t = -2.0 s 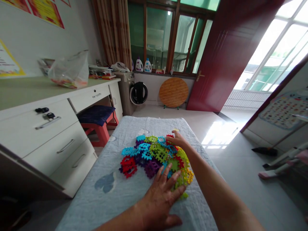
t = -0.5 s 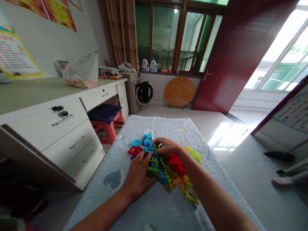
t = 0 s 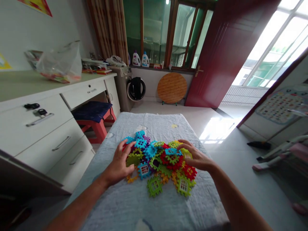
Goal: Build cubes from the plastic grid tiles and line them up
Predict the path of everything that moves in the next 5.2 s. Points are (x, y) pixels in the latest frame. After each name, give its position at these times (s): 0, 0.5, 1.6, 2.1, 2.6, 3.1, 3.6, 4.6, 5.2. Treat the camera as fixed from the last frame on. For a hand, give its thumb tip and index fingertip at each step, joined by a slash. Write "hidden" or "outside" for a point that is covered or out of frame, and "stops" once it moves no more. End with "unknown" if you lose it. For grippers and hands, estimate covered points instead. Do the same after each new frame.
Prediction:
pile of colorful plastic grid tiles: (160, 160) (160, 162) (160, 163) (158, 164) (157, 165) (161, 166) (156, 160) (145, 164) (151, 160)
left hand: (134, 162)/(135, 143) (153, 175)/(143, 142) (151, 142)/(144, 126) (141, 137)/(137, 134) (152, 145)/(152, 130) (157, 207)/(159, 165) (148, 173)/(155, 157) (170, 218)/(175, 192) (133, 183)/(145, 177)
right hand: (183, 159)/(178, 150) (166, 167)/(170, 139) (166, 138)/(167, 139) (157, 133)/(161, 131) unknown

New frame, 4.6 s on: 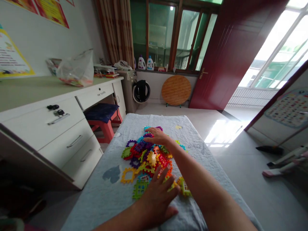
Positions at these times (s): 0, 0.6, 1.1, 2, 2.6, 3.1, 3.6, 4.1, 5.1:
pile of colorful plastic grid tiles: (151, 162) (156, 158) (154, 158) (158, 162) (160, 163) (160, 164) (160, 165) (161, 164) (160, 162)
left hand: (175, 214)/(180, 189) (140, 179)/(151, 174) (143, 183)/(137, 153) (152, 135)/(150, 134) (139, 168)/(141, 149) (141, 184)/(140, 153) (146, 176)/(144, 149) (146, 185)/(143, 156) (149, 184)/(150, 159)
right hand: (146, 140)/(146, 133) (167, 150)/(162, 145) (146, 135)/(148, 127) (183, 147)/(183, 141) (183, 142)/(181, 139) (168, 140)/(167, 136) (170, 150)/(166, 148) (174, 152)/(172, 145) (180, 176)/(181, 151)

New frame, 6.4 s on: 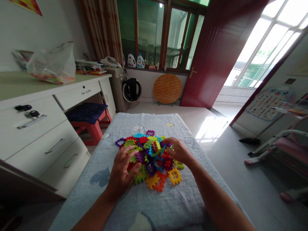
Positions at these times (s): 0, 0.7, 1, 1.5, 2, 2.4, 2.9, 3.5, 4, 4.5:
lime green plastic tile: hidden (158, 146) (158, 146) (167, 139) (182, 137) (181, 140) stops
left hand: (138, 163)/(138, 152) (129, 151)/(130, 147) (126, 150)/(127, 145) (125, 150)/(125, 145) (124, 149)/(125, 145) (124, 149)/(125, 145) (125, 150)/(125, 145) stops
right hand: (169, 147)/(163, 143) (163, 147)/(160, 143) (161, 152)/(156, 140) (171, 138)/(171, 136) (184, 136)/(184, 133) (183, 139)/(183, 133) (181, 140)/(182, 136) (170, 145)/(169, 141) (170, 145)/(166, 143) (172, 147)/(165, 144)

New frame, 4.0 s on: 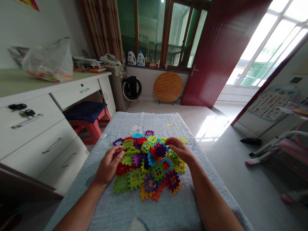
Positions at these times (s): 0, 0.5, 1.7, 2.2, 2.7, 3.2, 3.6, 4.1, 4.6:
lime green plastic tile: (183, 141) (183, 141) (183, 141) (183, 141) (183, 141) (182, 139) (181, 129) stops
lime green plastic tile: hidden (163, 142) (167, 142) (166, 142) (183, 138) (182, 139) (181, 129) stops
right hand: (169, 147)/(166, 144) (171, 149)/(164, 146) (170, 140)/(170, 138) (165, 146)/(168, 141) (182, 140)/(184, 136) (181, 142)/(183, 138) (180, 132)/(184, 128) stops

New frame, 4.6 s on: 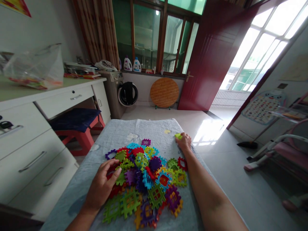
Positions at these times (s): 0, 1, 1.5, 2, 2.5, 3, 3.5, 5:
left hand: (120, 169)/(118, 161) (121, 169)/(120, 162) (122, 169)/(120, 162) (127, 168)/(125, 162) (127, 170)/(125, 163) (126, 169)/(124, 163) (126, 169)/(124, 162) (120, 162)/(119, 157)
right hand: (177, 138)/(181, 135) (176, 138)/(180, 136) (177, 139)/(181, 136) (178, 139)/(182, 136) (178, 137)/(181, 134) (176, 137)/(181, 134) (176, 139)/(181, 136) (191, 133)/(192, 132)

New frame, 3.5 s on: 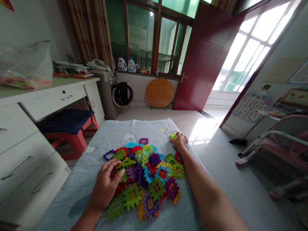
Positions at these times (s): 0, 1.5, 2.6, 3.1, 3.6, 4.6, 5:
pile of colorful plastic grid tiles: (143, 178) (143, 178) (140, 179) (136, 184) (136, 191) (138, 187) (137, 188)
left hand: (123, 170)/(121, 163) (116, 163)/(114, 158) (122, 150)/(120, 146) (133, 151)/(131, 153) (124, 162)/(123, 167) (109, 165)/(112, 163) (111, 167)/(113, 164)
right hand: (172, 138)/(176, 135) (186, 132)/(187, 131) (143, 143)/(143, 141) (144, 147)/(140, 143) (143, 163)/(135, 164) (151, 159)/(148, 154) (150, 159)/(149, 156)

